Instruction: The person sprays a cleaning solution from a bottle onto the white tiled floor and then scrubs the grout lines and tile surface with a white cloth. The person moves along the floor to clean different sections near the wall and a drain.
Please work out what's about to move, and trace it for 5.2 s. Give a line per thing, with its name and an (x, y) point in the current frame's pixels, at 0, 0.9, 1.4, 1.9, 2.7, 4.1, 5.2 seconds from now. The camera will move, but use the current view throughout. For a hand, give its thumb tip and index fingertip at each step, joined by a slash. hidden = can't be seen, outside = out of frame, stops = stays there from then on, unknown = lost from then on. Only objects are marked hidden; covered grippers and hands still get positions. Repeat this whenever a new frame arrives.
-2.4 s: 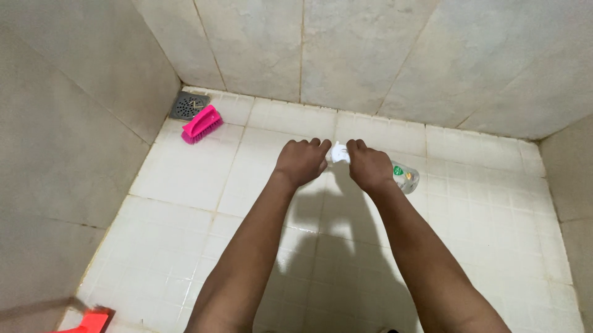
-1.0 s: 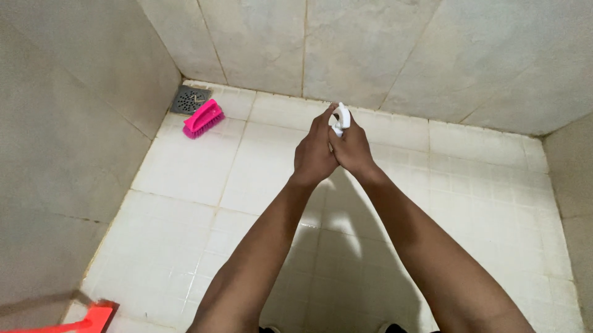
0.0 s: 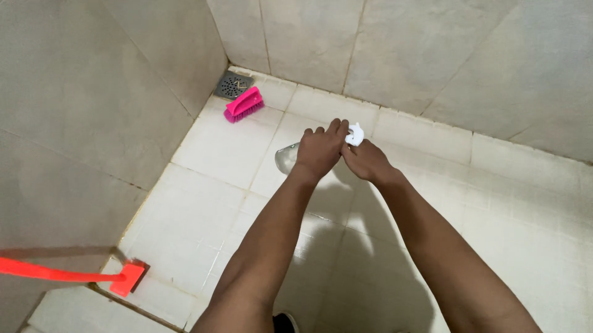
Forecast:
clear spray bottle with white trigger: (315, 151) (302, 154) (300, 157) (303, 153) (327, 150) (395, 160) (496, 195)
left hand: (336, 144)/(341, 125) (325, 145)/(329, 133) (326, 147)/(330, 139) (327, 143)/(335, 130) (338, 134)/(331, 115) (403, 152)/(397, 140) (502, 189)/(519, 176)
right hand: (343, 143)/(343, 145) (364, 145)/(365, 144) (360, 149)/(364, 146) (363, 156)/(368, 147) (334, 162)/(340, 134) (389, 166)/(406, 147) (488, 194)/(517, 174)

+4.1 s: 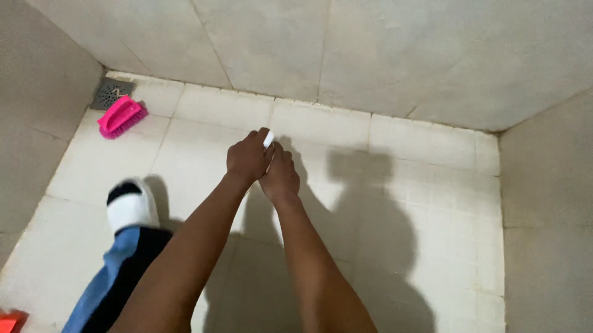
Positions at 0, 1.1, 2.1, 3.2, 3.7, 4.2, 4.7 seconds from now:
clear spray bottle with white trigger: (265, 159) (382, 173) (373, 211) (398, 296) (411, 268) outside outside
left hand: (272, 148)/(265, 135) (384, 167)/(398, 150) (391, 224)/(406, 206) (422, 315)/(446, 306) (445, 283)/(462, 277) (417, 305)/(450, 304) (402, 289)/(421, 294)
right hand: (258, 169)/(276, 142) (379, 171)/(402, 144) (371, 233)/(407, 232) (386, 284)/(414, 294) (422, 268)/(461, 276) outside outside

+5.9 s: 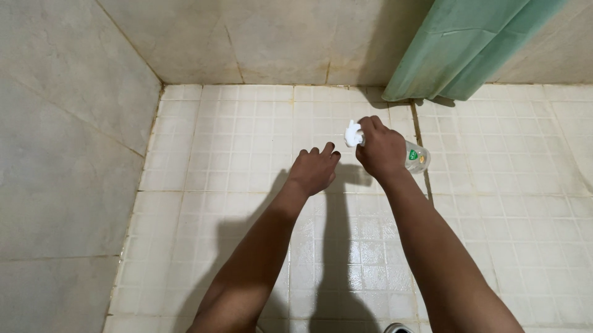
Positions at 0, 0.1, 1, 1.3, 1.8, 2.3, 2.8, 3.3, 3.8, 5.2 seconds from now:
clear spray bottle with white trigger: (391, 150) (391, 149) (338, 159) (320, 154) (278, 161) (277, 160) (275, 159) stops
left hand: (330, 173)/(330, 159) (330, 173)/(330, 158) (348, 164)/(323, 122) (326, 152)/(315, 120) (294, 154)/(299, 136) (301, 155)/(306, 143) (299, 155)/(301, 146) (292, 148)/(296, 135) (293, 147)/(296, 136) (294, 147)/(295, 140)
right hand: (360, 145)/(361, 126) (360, 145)/(362, 132) (326, 144)/(330, 121) (314, 146)/(322, 131) (330, 152)/(340, 138) (329, 151)/(339, 141) (328, 151)/(338, 140) (328, 151)/(338, 141) (329, 151)/(338, 143) (327, 154)/(338, 154)

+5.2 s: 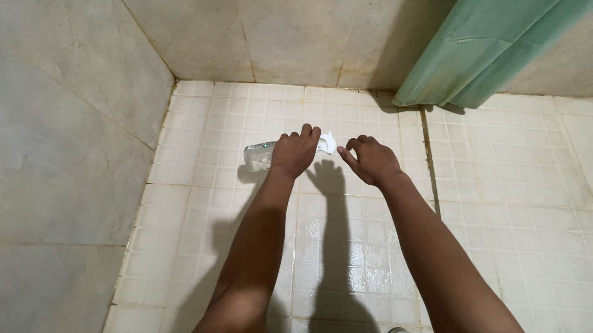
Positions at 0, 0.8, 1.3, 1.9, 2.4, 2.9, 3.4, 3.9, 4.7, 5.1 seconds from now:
clear spray bottle with white trigger: (285, 152) (288, 152) (287, 154) (292, 155) (273, 157) (269, 163) (273, 164) (286, 156) (287, 159) (291, 158)
left hand: (307, 142)/(309, 136) (307, 143)/(311, 130) (308, 147)/(310, 138) (311, 145)/(314, 136) (293, 145)/(294, 132) (289, 152)/(290, 141) (295, 152)/(295, 146) (305, 149)/(308, 139) (307, 154)/(310, 143) (311, 152)/(314, 143)
right hand: (340, 149)/(350, 150) (340, 150)/(350, 152) (341, 151)/(350, 151) (340, 153)/(349, 151) (328, 154)/(337, 152) (317, 161)/(327, 156) (319, 162)/(328, 157) (327, 158)/(337, 156) (337, 152)/(346, 154) (339, 154)/(347, 153)

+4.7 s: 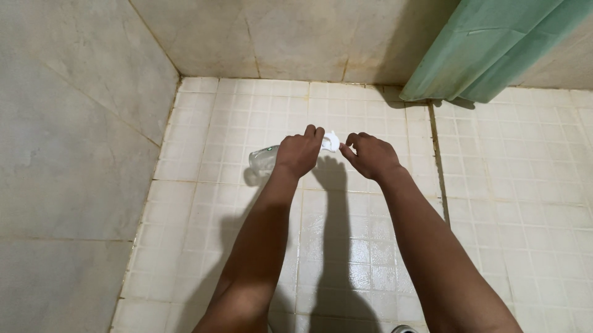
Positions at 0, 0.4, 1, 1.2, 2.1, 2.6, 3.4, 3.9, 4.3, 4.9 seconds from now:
clear spray bottle with white trigger: (291, 154) (294, 152) (291, 155) (289, 153) (279, 149) (285, 147) (272, 150) (273, 160) (256, 165) (251, 165)
left hand: (311, 148)/(314, 137) (315, 146)/(317, 137) (310, 147)/(315, 133) (311, 145)/(313, 136) (299, 141)/(303, 127) (306, 140)/(310, 128) (290, 142)/(294, 126) (294, 150)/(296, 141) (273, 155)/(274, 143) (269, 155)/(270, 145)
right hand: (341, 146)/(350, 148) (343, 148)/(351, 147) (340, 147)/(350, 149) (344, 146)/(354, 150) (352, 153)/(362, 156) (358, 156)/(369, 159) (353, 164)/(358, 161) (349, 162)/(353, 161) (328, 171)/(332, 170) (318, 171)/(324, 169)

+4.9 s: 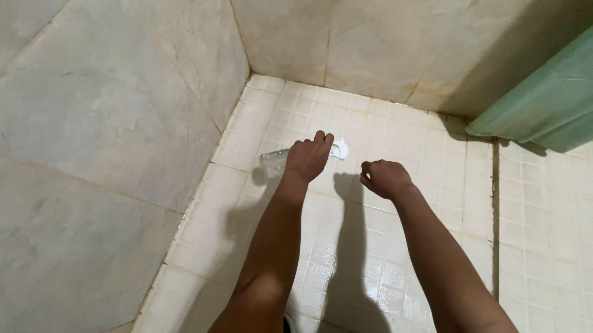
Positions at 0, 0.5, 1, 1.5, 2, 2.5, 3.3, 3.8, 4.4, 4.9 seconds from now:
clear spray bottle with white trigger: (300, 157) (333, 144) (357, 146) (365, 147) (403, 159) (387, 152) (432, 134) (417, 137) (411, 142) (416, 143)
left hand: (319, 151)/(323, 142) (352, 137)/(357, 126) (377, 142)/(385, 126) (387, 149)/(391, 128) (426, 146)/(418, 125) (403, 141)/(392, 124) (363, 103)/(356, 93) (366, 111)/(365, 103) (366, 118)/(369, 110) (374, 114)/(375, 109)
right hand: (363, 176)/(369, 176) (381, 174)/(388, 176) (402, 174)/(406, 176) (399, 175)/(404, 167) (393, 166)/(405, 147) (382, 150)/(406, 123) (426, 115)/(442, 84) (413, 113)/(420, 89) (398, 102)/(412, 100) (414, 97)/(423, 106)

